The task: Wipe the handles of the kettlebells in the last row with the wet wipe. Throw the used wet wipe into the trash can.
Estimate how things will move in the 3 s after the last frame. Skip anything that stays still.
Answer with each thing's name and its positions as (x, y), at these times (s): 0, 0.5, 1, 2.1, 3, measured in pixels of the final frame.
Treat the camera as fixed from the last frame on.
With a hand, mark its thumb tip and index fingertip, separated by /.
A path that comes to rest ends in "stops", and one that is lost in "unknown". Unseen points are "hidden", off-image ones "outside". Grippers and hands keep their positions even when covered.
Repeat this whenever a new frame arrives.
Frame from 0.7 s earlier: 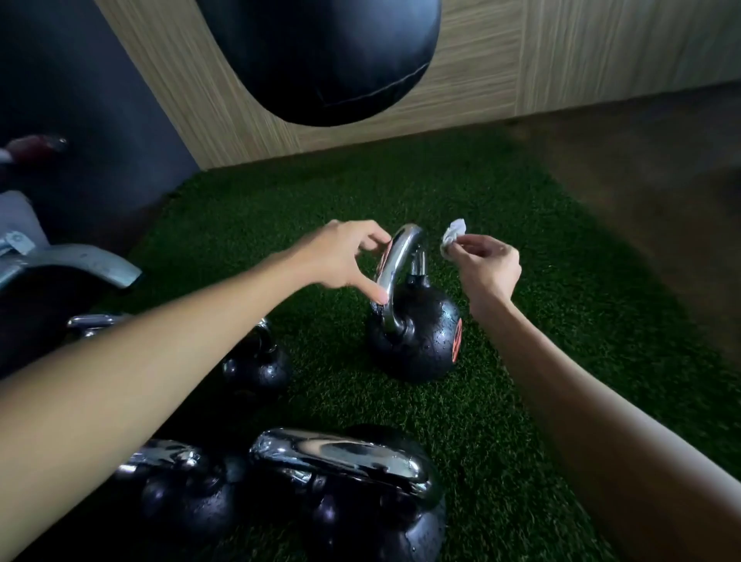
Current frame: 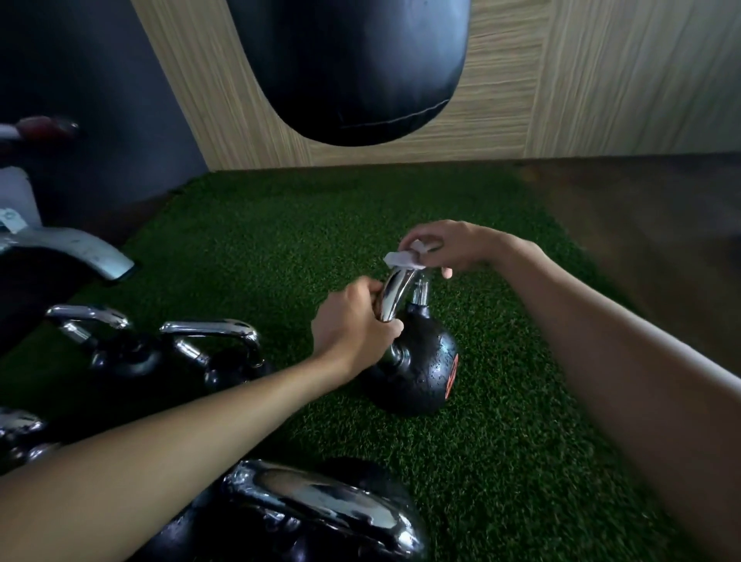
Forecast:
white wet wipe: (406, 256) (415, 262) (421, 285) (443, 325) hidden
left hand: (397, 319)/(379, 288) (386, 319)/(379, 280) (356, 298)/(367, 267) (370, 302)/(363, 282) unknown
right hand: (414, 261)/(399, 251) (427, 274)/(414, 254) (437, 300)/(439, 267) (457, 333)/(459, 309) unknown

